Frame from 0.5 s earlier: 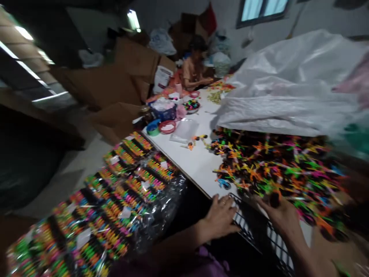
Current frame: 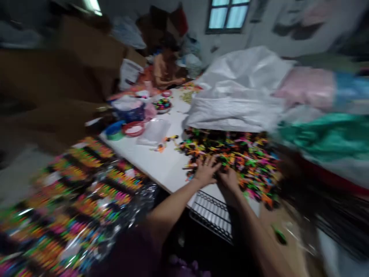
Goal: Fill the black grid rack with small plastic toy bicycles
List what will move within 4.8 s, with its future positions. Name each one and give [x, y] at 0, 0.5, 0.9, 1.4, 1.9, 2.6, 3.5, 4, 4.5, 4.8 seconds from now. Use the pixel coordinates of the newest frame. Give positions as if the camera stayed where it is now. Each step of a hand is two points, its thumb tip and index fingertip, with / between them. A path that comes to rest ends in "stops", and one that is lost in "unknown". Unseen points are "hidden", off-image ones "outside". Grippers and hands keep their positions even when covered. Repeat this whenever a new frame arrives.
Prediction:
black grid rack: [212, 215] [212, 215] [212, 215] [212, 215] [240, 223] [239, 226] [241, 224] [240, 223] [249, 224] [246, 214]
green toy bicycle: hidden hidden [214, 195] [201, 185] [202, 189] [201, 190] [212, 188] [213, 185] [213, 187] [213, 180]
orange and green toy bicycle: hidden hidden hidden hidden hidden hidden hidden [222, 181] [224, 205] [221, 200]
left hand: [217, 181]/[221, 164] [210, 183]/[215, 171] [201, 215]/[203, 205] [201, 214]/[203, 207] [207, 194]/[203, 181] [202, 199]/[198, 194] [208, 200]/[214, 192] [211, 189]/[217, 186] [214, 195]/[214, 191] [216, 186]/[216, 182]

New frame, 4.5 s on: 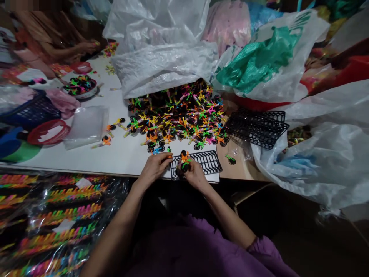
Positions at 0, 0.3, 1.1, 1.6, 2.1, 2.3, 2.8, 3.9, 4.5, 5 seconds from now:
black grid rack: [196, 165] [194, 159] [193, 159] [186, 166] [183, 169] [186, 169] [184, 171] [189, 169] [187, 175] [192, 170]
green toy bicycle: [169, 152] [168, 147] [167, 147] [163, 148] [164, 150] [163, 151] [159, 153] hidden [163, 158] [164, 158]
orange and green toy bicycle: [184, 162] [181, 159] [169, 166] [162, 158] [163, 156] [161, 160] [157, 171] [166, 181] stops
orange toy bicycle: hidden hidden hidden hidden hidden hidden [199, 138] [168, 156] stops
left hand: [171, 159]/[173, 155] [171, 151]/[172, 147] [169, 151]/[169, 147] [163, 160]/[163, 150] [165, 156]/[162, 145] [163, 158]/[160, 149] [161, 156]/[156, 145] [166, 159]/[169, 154] [167, 165]/[173, 163] [170, 167]/[173, 162]
right hand: [180, 168]/[177, 166] [176, 163]/[175, 161] [172, 170]/[170, 168] [184, 151]/[180, 148] [188, 155]/[187, 154] [187, 152]/[190, 148] [197, 130]/[198, 133] [172, 163]/[169, 160] [188, 157]/[186, 158] [182, 166]/[179, 164]

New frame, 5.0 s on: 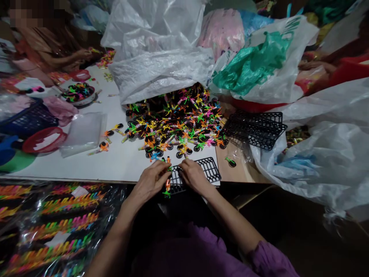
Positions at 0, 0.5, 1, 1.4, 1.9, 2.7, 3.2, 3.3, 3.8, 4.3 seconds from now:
black grid rack: [193, 175] [192, 178] [186, 166] [185, 166] [182, 165] [182, 165] [185, 166] stops
orange and green toy bicycle: [167, 187] [167, 187] [167, 187] [160, 177] hidden hidden hidden hidden hidden hidden
yellow toy bicycle: [184, 152] [185, 152] [181, 162] [168, 176] [161, 173] [162, 169] [163, 168] [162, 172] stops
green toy bicycle: hidden hidden hidden hidden hidden [180, 149] [180, 147] [180, 150] [172, 149] [171, 152]
left hand: [170, 173]/[173, 168] [171, 172]/[172, 170] [160, 163]/[161, 158] [164, 180]/[165, 178] [164, 183]/[165, 174] [158, 183]/[167, 174] [159, 183]/[167, 173] [157, 177]/[162, 167] [173, 158]/[167, 155] [172, 155]/[165, 160]
right hand: [182, 171]/[179, 169] [187, 157]/[190, 157] [171, 171]/[173, 171] [175, 184]/[168, 182] [166, 182]/[163, 180] [187, 154]/[185, 153] [184, 153]/[186, 154] [181, 156]/[184, 157] [176, 157]/[175, 154] [175, 158]/[176, 156]

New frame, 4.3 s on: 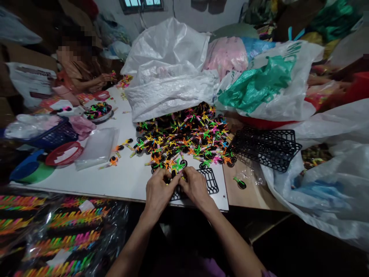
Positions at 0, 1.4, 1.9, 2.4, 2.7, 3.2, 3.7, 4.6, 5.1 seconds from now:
black grid rack: [190, 185] [187, 194] [184, 186] [189, 186] [185, 187] [185, 186] [183, 185] [184, 188] [187, 189]
orange and green toy bicycle: hidden [161, 214] hidden hidden hidden hidden [158, 192] [159, 202] [159, 208]
yellow toy bicycle: [166, 192] [166, 192] [166, 192] [163, 195] [161, 197] [160, 194] [160, 191] [159, 204] [159, 204]
green toy bicycle: [175, 172] [156, 181] stops
orange and yellow toy bicycle: hidden [173, 156] [177, 171] [172, 185] [178, 192] [171, 199] [153, 211] stops
green toy bicycle: hidden hidden hidden hidden hidden hidden hidden [183, 169] [174, 177]
left hand: [176, 174]/[169, 179] [161, 192]/[168, 183] [165, 173]/[163, 164] [177, 185]/[173, 173] [159, 200]/[159, 190] [169, 209]/[173, 200] [165, 205]/[171, 200] [160, 188]/[163, 181] [172, 183]/[172, 175]
right hand: [180, 177]/[181, 174] [176, 158]/[174, 157] [177, 177]/[179, 177] [174, 196]/[177, 192] [174, 193]/[174, 191] [178, 204]/[172, 199] [177, 174]/[177, 173] [174, 178]/[176, 178] [178, 183]/[174, 180]

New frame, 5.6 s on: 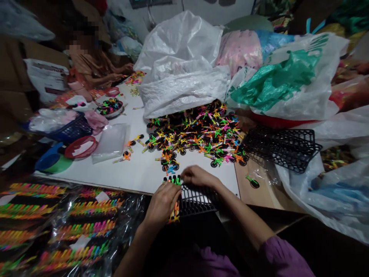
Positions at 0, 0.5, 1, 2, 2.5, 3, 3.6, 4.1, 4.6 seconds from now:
black grid rack: [193, 200] [187, 195] [195, 194] [192, 188] [177, 184] [175, 181] stops
orange and green toy bicycle: [163, 197] [163, 197] [163, 197] [163, 197] [163, 197] [163, 197] [163, 197] [163, 197] [149, 193]
blue and orange toy bicycle: hidden hidden hidden [217, 176] [237, 167] [234, 166] [235, 168] [240, 164] [236, 172]
left hand: [180, 190]/[182, 188] [171, 189]/[175, 186] [178, 191]/[181, 187] [178, 178]/[178, 176] [154, 180]/[158, 178] [160, 175]/[162, 171] [115, 158]/[118, 156] [132, 156]/[127, 157] [155, 177]/[154, 172]
right hand: [181, 176]/[178, 176] [173, 159]/[172, 159] [206, 163]/[204, 158] [223, 175]/[219, 175] [232, 165]/[229, 167] [239, 167]/[237, 168] [234, 169]/[235, 169] [239, 168]/[239, 163] [219, 170]/[215, 170]

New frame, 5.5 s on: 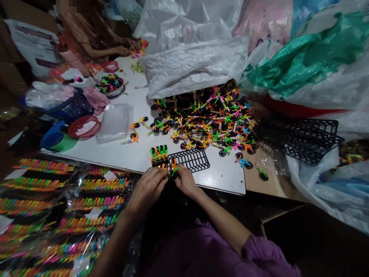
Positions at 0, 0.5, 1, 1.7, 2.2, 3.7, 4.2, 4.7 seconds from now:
black grid rack: [182, 163] [183, 162] [179, 164] [180, 161] [181, 162] [183, 167] [177, 166] [176, 159]
orange and green toy bicycle: [174, 168] [170, 169] [167, 167] [164, 169] stops
yellow and orange toy bicycle: hidden hidden [177, 134] [177, 152] [167, 151] [170, 155] [164, 153] [161, 145]
yellow toy bicycle: hidden hidden hidden hidden hidden [189, 142] [183, 140] [182, 158]
left hand: [166, 178]/[169, 173] [173, 177]/[175, 171] [170, 177]/[173, 174] [159, 161]/[160, 155] [169, 156]/[168, 149] [170, 160]/[172, 158] [163, 159]/[166, 156] [163, 149]/[165, 147]
right hand: [176, 176]/[172, 175] [174, 176]/[171, 173] [183, 137]/[181, 137] [177, 158]/[176, 158] [171, 158]/[166, 154] [172, 161]/[169, 160] [184, 141]/[183, 143] [173, 165]/[175, 163]

